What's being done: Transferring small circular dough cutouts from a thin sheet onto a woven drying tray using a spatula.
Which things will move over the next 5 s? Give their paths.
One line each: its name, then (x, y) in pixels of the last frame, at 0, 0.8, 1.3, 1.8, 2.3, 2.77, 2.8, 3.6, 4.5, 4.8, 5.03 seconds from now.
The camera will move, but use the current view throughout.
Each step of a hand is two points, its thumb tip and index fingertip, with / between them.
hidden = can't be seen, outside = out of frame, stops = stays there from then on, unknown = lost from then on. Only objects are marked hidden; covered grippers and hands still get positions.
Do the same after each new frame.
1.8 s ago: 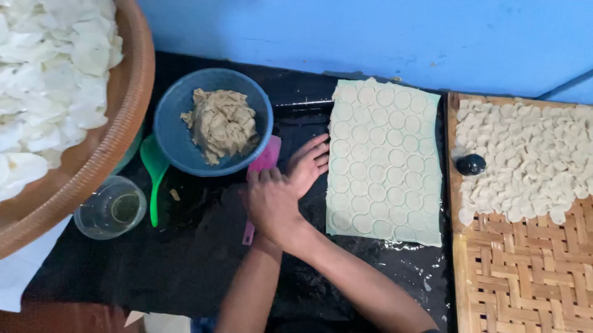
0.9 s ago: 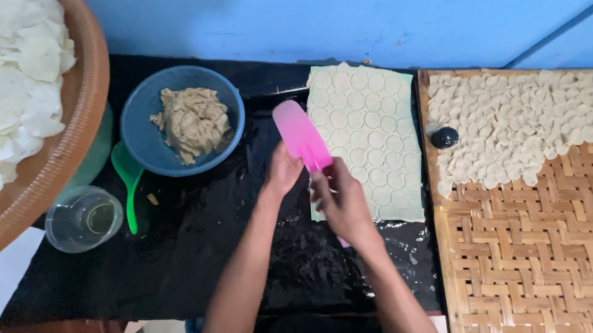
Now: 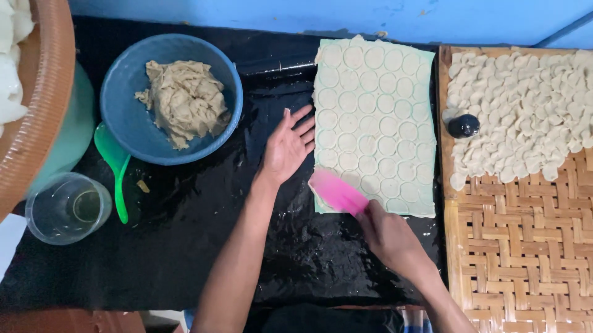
pink spatula: (350, 201) (350, 200) (362, 166) (397, 154) (319, 112) (219, 104) (222, 107) (358, 115) (361, 117) (358, 122) (354, 120)
dough scrap strip: (315, 188) (312, 191) (331, 164) (351, 125) (267, 101) (181, 99) (185, 101) hidden hidden hidden hidden
small dough scrap: hidden hidden hidden hidden hidden hidden hidden (318, 85) (317, 88) (317, 95) (315, 98)
left hand: (284, 111)/(312, 106) (280, 110)/(312, 106) (274, 109)/(311, 106) (274, 110)/(311, 106) (276, 110)/(308, 104) (279, 114)/(304, 103) (277, 114)/(303, 103) (272, 109)/(311, 107) stops
right hand: (361, 214)/(371, 215) (360, 214)/(366, 225) (369, 187)/(369, 193) (406, 182)/(400, 188) (333, 146)/(336, 144) (233, 117)/(216, 90) (236, 120)/(220, 92) (366, 137)/(369, 126) (371, 139)/(372, 130) (371, 142)/(371, 134) (365, 143)/(367, 136)

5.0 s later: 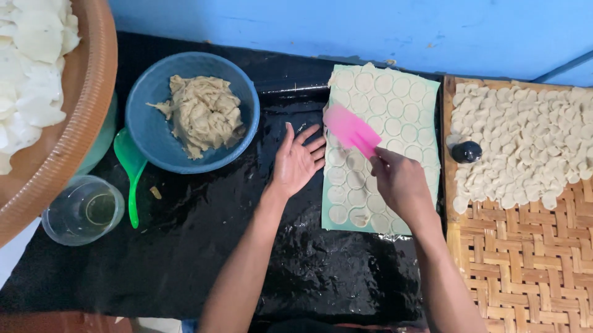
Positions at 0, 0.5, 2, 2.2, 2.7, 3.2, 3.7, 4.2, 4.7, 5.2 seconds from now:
pink spatula: (362, 138) (367, 159) (371, 172) (384, 167) (383, 170) (360, 169) (255, 139) (240, 133) (243, 135) (373, 154)
small dough scrap: (325, 116) (327, 135) (327, 147) (317, 136) (297, 126) (205, 89) hidden hidden hidden hidden
left hand: (286, 125)/(321, 124) (287, 124)/(321, 124) (298, 126)/(322, 122) (323, 140)/(310, 122) (297, 124)/(294, 123) (214, 84)/(206, 77) (155, 76)/(213, 105) (165, 90)/(216, 107) (201, 108)/(221, 123) (316, 121)/(308, 114)
right hand: (372, 160)/(373, 153) (380, 175)/(382, 168) (388, 192)/(389, 183) (401, 190)/(403, 178) (401, 196)/(401, 183) (378, 193)/(379, 179) (272, 166)/(269, 148) (256, 160)/(250, 145) (256, 158)/(255, 149) (376, 177)/(370, 183)

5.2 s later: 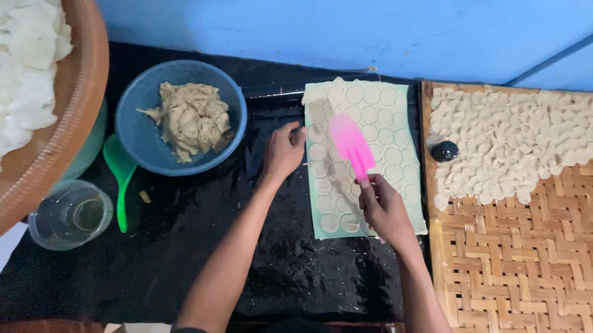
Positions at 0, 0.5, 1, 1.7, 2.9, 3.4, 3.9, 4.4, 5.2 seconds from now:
pink spatula: (359, 158) (360, 168) (356, 166) (353, 161) (471, 247) (467, 249) (490, 255) (384, 241) (383, 236)
green sheet with cut dough: (361, 159) (364, 161) (362, 161) (363, 163) (360, 169) (376, 208) (394, 224) stops
round dough cutout: (317, 133) (317, 133) (317, 133) (320, 138) (468, 207) (455, 210) (468, 213) stops
left hand: (303, 128)/(296, 121) (308, 148)/(311, 138) (306, 155)/(310, 136) (305, 156)/(309, 135) (291, 160)/(301, 151) (298, 180)/(308, 174) (324, 180)/(338, 179) (335, 183)/(348, 181) (334, 183)/(348, 180)
right hand: (362, 180)/(356, 186) (369, 195)/(368, 185) (365, 190)/(366, 176) (365, 182)/(367, 172) (474, 276)/(466, 270) (473, 276)/(470, 272) (486, 285)/(495, 272) (392, 271)/(396, 253) (391, 268)/(397, 249)

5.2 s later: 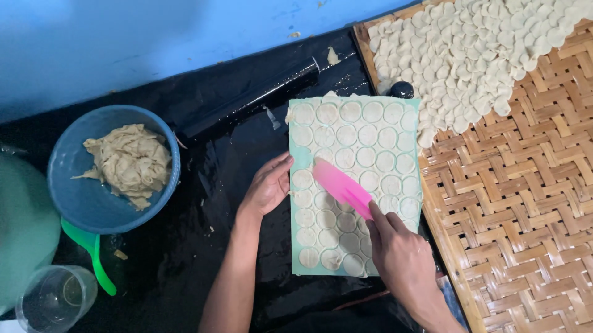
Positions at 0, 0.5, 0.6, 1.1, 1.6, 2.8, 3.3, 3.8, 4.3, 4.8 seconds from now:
pink spatula: (353, 196) (345, 198) (345, 199) (388, 189) (466, 173) (510, 185) (415, 202) (392, 203) (390, 202) (386, 200)
green sheet with cut dough: (353, 185) (352, 188) (353, 188) (346, 193) (348, 196) (342, 201) (356, 150) (360, 151) stops
round dough cutout: (302, 179) (301, 180) (302, 180) (353, 161) (446, 138) (431, 146) hidden hidden hidden hidden
round dough cutout: hidden hidden hidden (331, 213) (331, 213) (331, 213) (331, 213) (331, 213) (331, 213) (348, 178)
left hand: (289, 159)/(305, 149) (289, 161)/(304, 153) (287, 161)/(302, 156) (284, 166)/(297, 164) (286, 167)/(300, 166) (289, 183)/(294, 193) (315, 189)/(325, 194) stops
right hand: (369, 226)/(372, 203) (363, 221)/(365, 207) (363, 223)/(362, 209) (404, 222)/(402, 209) (471, 201)/(472, 197) (504, 219)/(514, 206) (435, 238)/(438, 221) (405, 237)/(408, 218) (402, 237)/(405, 218) (399, 231)/(400, 216)

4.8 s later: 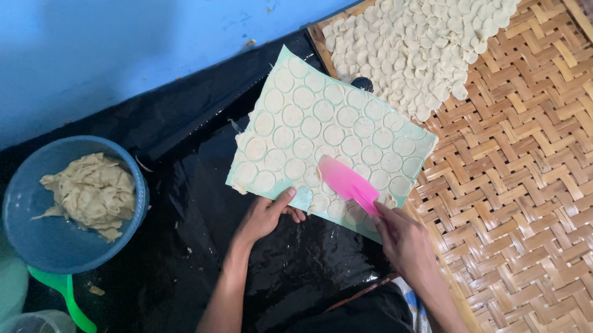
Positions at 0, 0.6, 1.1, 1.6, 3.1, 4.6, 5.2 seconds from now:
pink spatula: (359, 191) (357, 187) (353, 196) (410, 188) (435, 197) (398, 225) (400, 215)
green sheet with cut dough: (328, 146) (326, 146) (328, 147) (324, 167) (353, 186) (350, 169) (351, 169)
round dough cutout: (314, 176) (312, 176) (312, 180) (378, 164) hidden hidden hidden
round dough cutout: (336, 189) (336, 189) (336, 189) (336, 189) (336, 189) (358, 203) (354, 203)
left hand: (291, 190)/(302, 195) (291, 190)/(302, 193) (290, 190)/(303, 193) (286, 201)/(301, 205) (323, 230)/(333, 232) (325, 217)/(333, 217) (325, 217)/(334, 218)
right hand: (374, 219)/(374, 204) (377, 213)/(376, 199) (375, 221)/(372, 208) (433, 223)/(422, 214) (443, 234)/(448, 217) (418, 257)/(418, 241) (417, 247)/(419, 230)

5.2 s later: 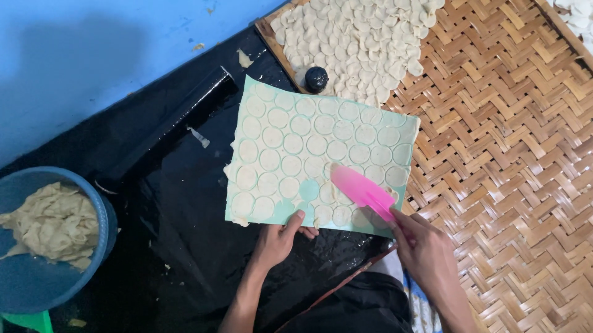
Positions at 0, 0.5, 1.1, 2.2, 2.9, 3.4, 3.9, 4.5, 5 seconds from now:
pink spatula: (373, 199) (370, 208) (369, 207) (424, 129) (400, 180) (393, 179) (388, 183) (394, 186) (437, 135)
green sheet with cut dough: (320, 160) (319, 159) (319, 161) (327, 170) stops
round dough cutout: (328, 193) (329, 192) (327, 190) (390, 107) (385, 108) stops
round dough cutout: (337, 151) (337, 151) (337, 151) (337, 151) (337, 151) (357, 159) (350, 159) (362, 166) (410, 104)
right hand: (393, 227)/(393, 211) (394, 232)/(393, 221) (394, 233)/(391, 224) (434, 153)/(438, 143) (415, 207)/(416, 192) (410, 206)/(409, 191) (407, 207)/(406, 194) (422, 214)/(412, 220) (445, 163)/(450, 156)

